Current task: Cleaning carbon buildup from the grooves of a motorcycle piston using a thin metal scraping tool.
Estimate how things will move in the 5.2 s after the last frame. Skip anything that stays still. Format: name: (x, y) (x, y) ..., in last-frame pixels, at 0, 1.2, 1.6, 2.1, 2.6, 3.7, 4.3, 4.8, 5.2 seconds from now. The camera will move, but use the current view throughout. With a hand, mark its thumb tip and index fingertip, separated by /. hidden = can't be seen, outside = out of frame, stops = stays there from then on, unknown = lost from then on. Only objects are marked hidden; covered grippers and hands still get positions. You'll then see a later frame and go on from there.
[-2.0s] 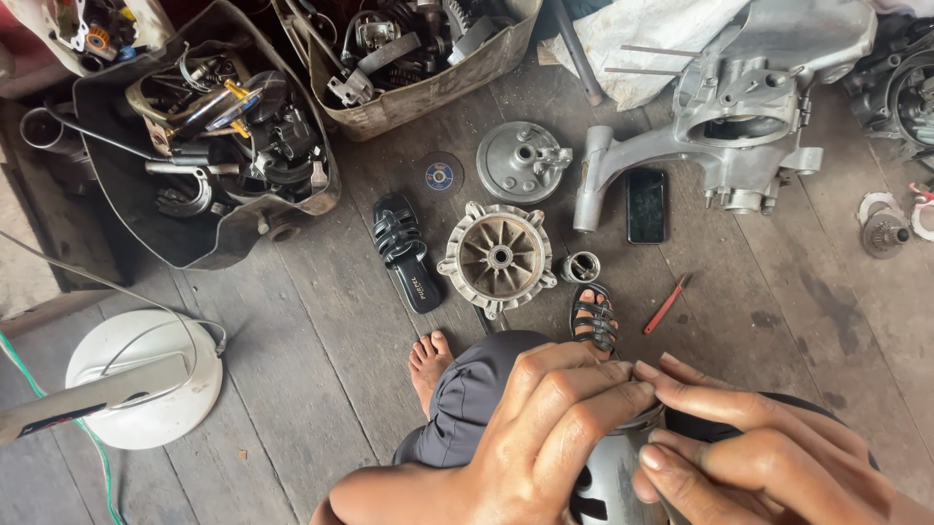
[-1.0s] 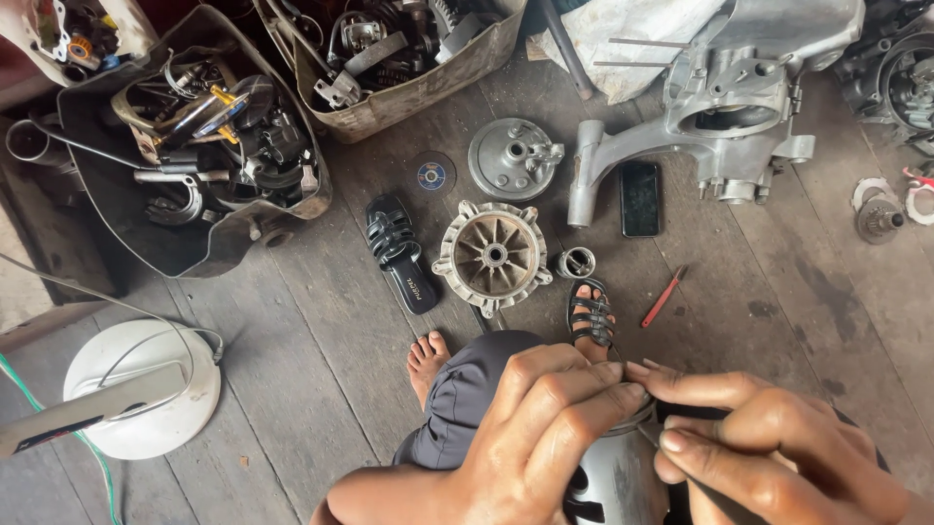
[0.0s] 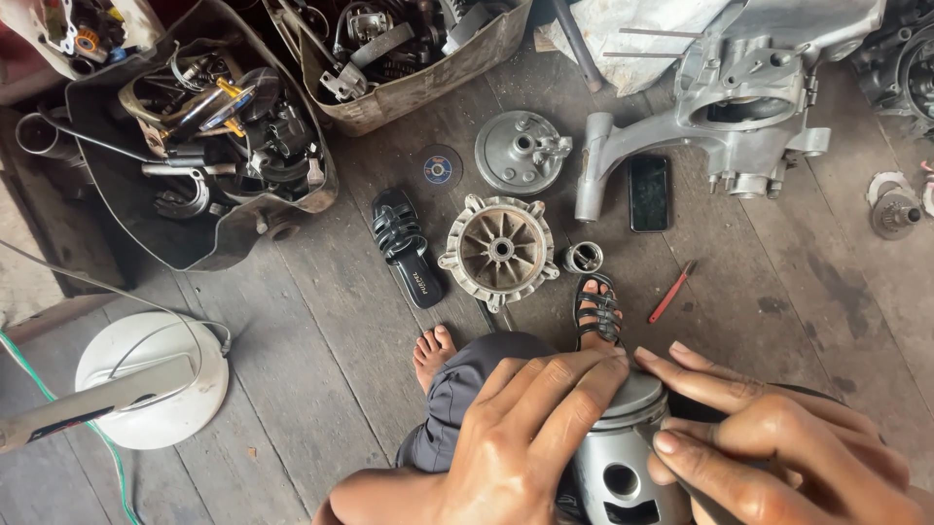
silver motorcycle piston: (625, 452) (624, 454) (618, 462) (610, 462) (624, 456) (637, 465) (643, 453) stops
thin metal scraping blade: (703, 499) hidden (790, 445) (771, 461) hidden hidden (699, 508) (711, 516) (708, 515)
left hand: (615, 451)/(624, 365) (629, 456)/(622, 368) (614, 433)/(623, 387) (611, 420)/(612, 401) (620, 437)/(640, 402) (636, 471)/(665, 398) (651, 483)/(660, 385) (652, 481)/(652, 376) (644, 468)/(656, 383)
right hand: (649, 469)/(665, 461) (622, 442)/(656, 448) (703, 433)/(712, 431) (714, 463)/(710, 443) (643, 521)/(641, 493) (689, 494)/(705, 496) (705, 495)/(756, 494) (712, 492)/(746, 504) (704, 489)/(745, 499)

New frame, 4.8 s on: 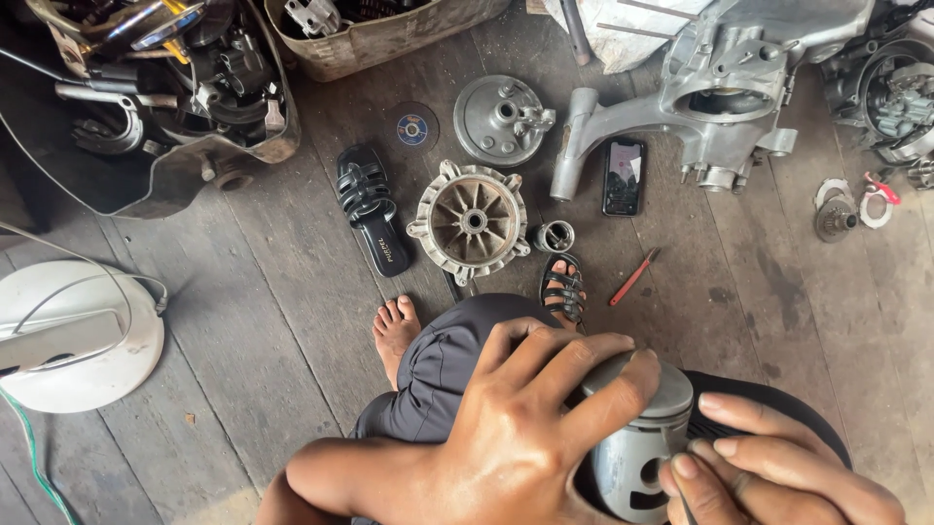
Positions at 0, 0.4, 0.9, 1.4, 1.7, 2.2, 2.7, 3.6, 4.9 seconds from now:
silver motorcycle piston: (639, 442) (637, 442) (633, 446) (634, 449) (634, 449) (633, 448) (630, 452) (625, 467) (631, 485)
thin metal scraping blade: (682, 496) (678, 495) (697, 494) (679, 512) (674, 514) (674, 515) (694, 512) (826, 451) hidden
left hand: (643, 470)/(653, 366) (637, 457)/(657, 373) (642, 488)/(639, 372) (623, 449)/(644, 385) (621, 443)/(641, 386) (624, 472)/(636, 382) (639, 494)/(637, 375) (606, 446)/(635, 396) (639, 520)/(673, 419)
right hand: (683, 473)/(715, 485) (676, 470)/(714, 480) (685, 460)/(702, 456) (674, 480)/(690, 410) (665, 468)/(690, 423) (672, 470)/(708, 462) (670, 459)/(698, 473) (758, 426)/(783, 429) (683, 479)/(704, 481)

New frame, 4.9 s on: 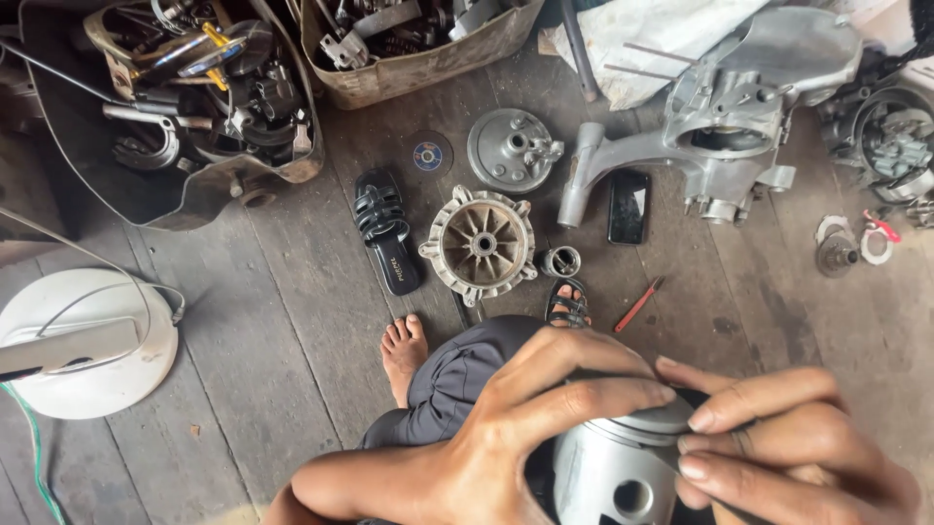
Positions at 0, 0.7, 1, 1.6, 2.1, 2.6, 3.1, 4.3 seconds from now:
silver motorcycle piston: (619, 464) (616, 425) (617, 435) (615, 436) (625, 432) (614, 438) (617, 441) (627, 432)
thin metal scraping blade: hidden (760, 413) (717, 458) (686, 490) (689, 475) (715, 468) (700, 488) (714, 465)
left hand: (626, 496)/(657, 403) (664, 498)/(630, 344) (649, 474)/(638, 350) (644, 461)/(650, 362) (643, 462)/(651, 368) (624, 449)/(640, 382) (625, 453)/(647, 383) (636, 468)/(643, 356)
right hand: (671, 472)/(690, 472) (661, 397)/(672, 396) (628, 425)/(636, 418) (660, 438)/(687, 449) (693, 441)/(722, 436) (706, 437)/(737, 440) (656, 465)/(680, 461) (690, 441)/(730, 427)

